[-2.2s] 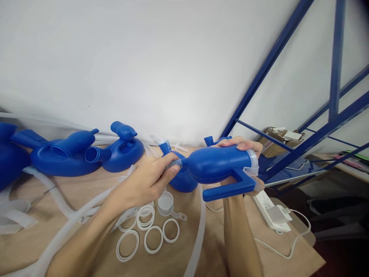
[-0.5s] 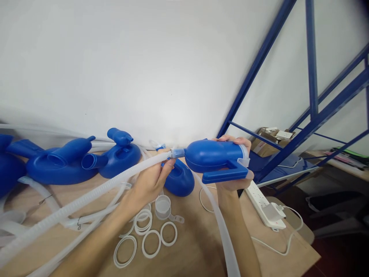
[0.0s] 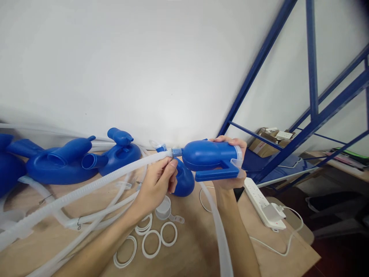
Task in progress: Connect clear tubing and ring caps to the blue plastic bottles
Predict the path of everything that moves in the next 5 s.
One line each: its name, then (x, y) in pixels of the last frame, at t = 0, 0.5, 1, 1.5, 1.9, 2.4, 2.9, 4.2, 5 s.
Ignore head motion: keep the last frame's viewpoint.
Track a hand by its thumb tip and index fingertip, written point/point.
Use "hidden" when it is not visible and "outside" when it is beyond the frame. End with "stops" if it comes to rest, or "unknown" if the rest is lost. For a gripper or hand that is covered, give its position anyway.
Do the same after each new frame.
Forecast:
blue receiver cup with handle: hidden hidden hidden hidden (191, 150) (187, 148) (193, 151) (206, 132) (193, 145)
blue plastic bottle: (184, 182) (184, 182) (184, 182) (184, 182) (184, 182) (184, 182) (184, 182) (194, 155) (185, 167)
clear corrugated tube with cap: (66, 201) (61, 205) (56, 191) (47, 200) (87, 172) (157, 108) (174, 123) (192, 119) (189, 129)
left hand: (177, 157)/(171, 175) (179, 157)/(174, 172) (178, 156)/(173, 172) (171, 158)/(170, 156) (169, 162)/(167, 151) (168, 157)/(161, 157) (175, 152)/(173, 166) (164, 166)/(161, 151) (159, 178)/(160, 172)
right hand: (235, 168)/(231, 146) (223, 171)/(227, 153) (225, 165)/(226, 149) (218, 155)/(222, 142) (201, 138)/(198, 140) (188, 165)/(184, 159) (181, 177)/(184, 173) (201, 149)/(199, 149) (219, 160)/(224, 154)

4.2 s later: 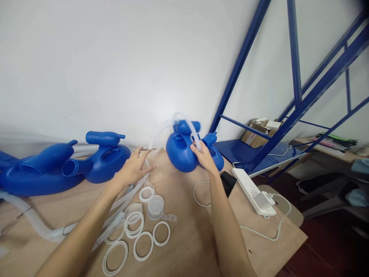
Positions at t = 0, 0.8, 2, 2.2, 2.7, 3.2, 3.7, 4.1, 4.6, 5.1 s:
blue receiver cup with handle: (188, 127) (174, 142) stops
blue plastic bottle: (182, 152) (179, 161) stops
clear corrugated tube with cap: (178, 115) (168, 128) stops
blue plastic bottle: (216, 158) (209, 157) (203, 204) (201, 224) (196, 236) (164, 201) stops
blue receiver cup with handle: (210, 139) (210, 139) (205, 167) (204, 173) (194, 184) (175, 162) (173, 164) stops
white plastic ring: (147, 194) (147, 194) (146, 183) (154, 189) (152, 190) (158, 165) (158, 168) (158, 168) (159, 169) (162, 168)
left hand: (154, 166)/(150, 150) (149, 178)/(151, 172) (142, 194)/(141, 187) (151, 204)/(160, 186) (148, 202)/(162, 184) (161, 174)/(161, 160) (165, 177)/(162, 160) (163, 177)/(163, 158) (164, 178)/(165, 160) (164, 176)/(167, 156)
right hand: (190, 145)/(190, 145) (211, 155)/(216, 148) unknown

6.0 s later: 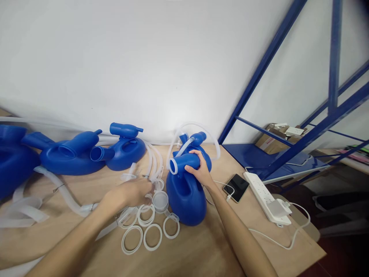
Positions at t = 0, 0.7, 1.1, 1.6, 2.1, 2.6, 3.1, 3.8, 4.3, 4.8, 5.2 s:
blue plastic bottle: (187, 199) (187, 200) (196, 202) (196, 203) (197, 204) (197, 205) (197, 203) (196, 191) (197, 198) (196, 200) (188, 199)
blue receiver cup with handle: (186, 162) (179, 165) (182, 178) (182, 181) (181, 182) (180, 184) (183, 181) (191, 162) (182, 173) (178, 174) (185, 156)
white plastic ring: (173, 166) (164, 168) (171, 189) (173, 192) (172, 192) (171, 195) (173, 190) (183, 165) (170, 179) (162, 179) (174, 152)
white plastic ring: (157, 185) (158, 185) (148, 179) (168, 159) (169, 163) (169, 165) (171, 162) (167, 157) (174, 157) (173, 158) (165, 162)
left hand: (147, 204)/(151, 197) (146, 203)/(157, 200) (152, 173)/(154, 172) (175, 158)/(172, 158) (176, 163)/(179, 157) (176, 165)/(181, 159) (175, 165)/(179, 154) (168, 161)/(169, 157) (169, 163)/(168, 162) unknown
right hand: (183, 166)/(188, 152) (182, 175)/(184, 154) (192, 184)/(184, 164) (190, 188)/(183, 165) (190, 188)/(183, 165) (190, 188)/(183, 167) (191, 187)/(184, 165) (197, 172)/(195, 152) (187, 186)/(185, 160) (189, 185)/(181, 161) (194, 162)/(187, 154)

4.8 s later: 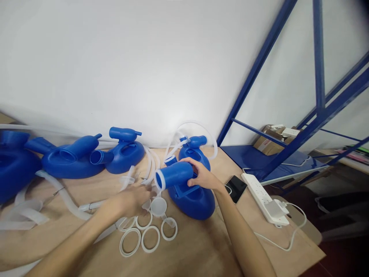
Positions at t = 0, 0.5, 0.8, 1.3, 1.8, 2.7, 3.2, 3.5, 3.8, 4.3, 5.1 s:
blue plastic bottle: (193, 200) (185, 199) stops
blue receiver cup with handle: (175, 175) (182, 158) (185, 158) (185, 159) (180, 167) (170, 165) (157, 158) (147, 153) (151, 159) (152, 159) (156, 159)
white plastic ring: (160, 180) (171, 154) (174, 153) (173, 155) (165, 160) hidden hidden hidden hidden hidden hidden
white plastic ring: (170, 159) (163, 163) (163, 163) (163, 163) hidden hidden hidden hidden hidden hidden hidden
clear cap with strap: (159, 206) (161, 204) (145, 162) (145, 145) (162, 159) (148, 160) (142, 151) (139, 147) (143, 152) (145, 158) (147, 156)
right hand: (185, 185)/(179, 163) (190, 163)/(184, 156) (197, 159)/(186, 159) (198, 152)/(192, 165) (188, 170)/(179, 171) (182, 173)/(173, 160) (169, 153)/(161, 147) (171, 153)/(161, 147) (166, 154)/(155, 149) (163, 159)/(163, 158) (168, 169)/(169, 175)

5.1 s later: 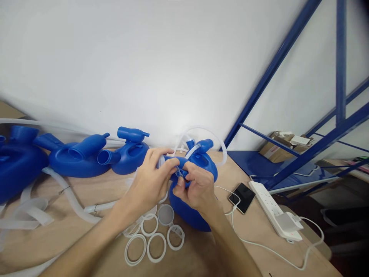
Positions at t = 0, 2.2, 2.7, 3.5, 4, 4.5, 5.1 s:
blue plastic bottle: (190, 210) (197, 200) (197, 199) (193, 198) (192, 196) (193, 196) (195, 199)
blue receiver cup with handle: (176, 168) (90, 200) (96, 185) stops
white plastic ring: hidden (170, 170) (170, 170) (166, 180) (166, 181) hidden hidden
clear cap with strap: (161, 162) hidden (76, 186) stops
clear corrugated tube with cap: (82, 249) (82, 249) (55, 250) hidden (76, 214) (107, 182) (100, 187)
left hand: (170, 167)/(181, 164) (108, 188)/(104, 186) (130, 184)/(138, 172) (149, 180)/(148, 181) (168, 200)/(168, 168) (175, 193)/(167, 172) (178, 189)/(168, 170)
right hand: (181, 176)/(184, 183) (197, 195)/(187, 174) (196, 194)/(186, 174) (191, 193)/(181, 177) (189, 190)/(180, 176) stops

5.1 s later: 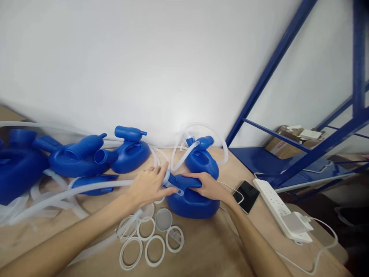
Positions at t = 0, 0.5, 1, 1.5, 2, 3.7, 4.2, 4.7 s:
blue plastic bottle: (193, 199) (192, 199) (193, 202) (193, 206) (192, 206) (216, 173) (215, 204) (202, 204)
clear corrugated tube with cap: (72, 191) (75, 170) (66, 172) (76, 168) (76, 169) (105, 91) hidden hidden
left hand: (175, 188)/(166, 169) (172, 177)/(165, 171) (176, 179)/(176, 176) (173, 177)/(172, 179) (174, 176)/(172, 180) (41, 134)/(33, 132) unknown
right hand: (188, 187)/(178, 175) (191, 187)/(179, 176) (181, 183)/(179, 176) (176, 182)/(174, 177) (177, 182)/(173, 180) (223, 151)/(222, 148) (197, 178)/(197, 168) (189, 183)/(190, 165)

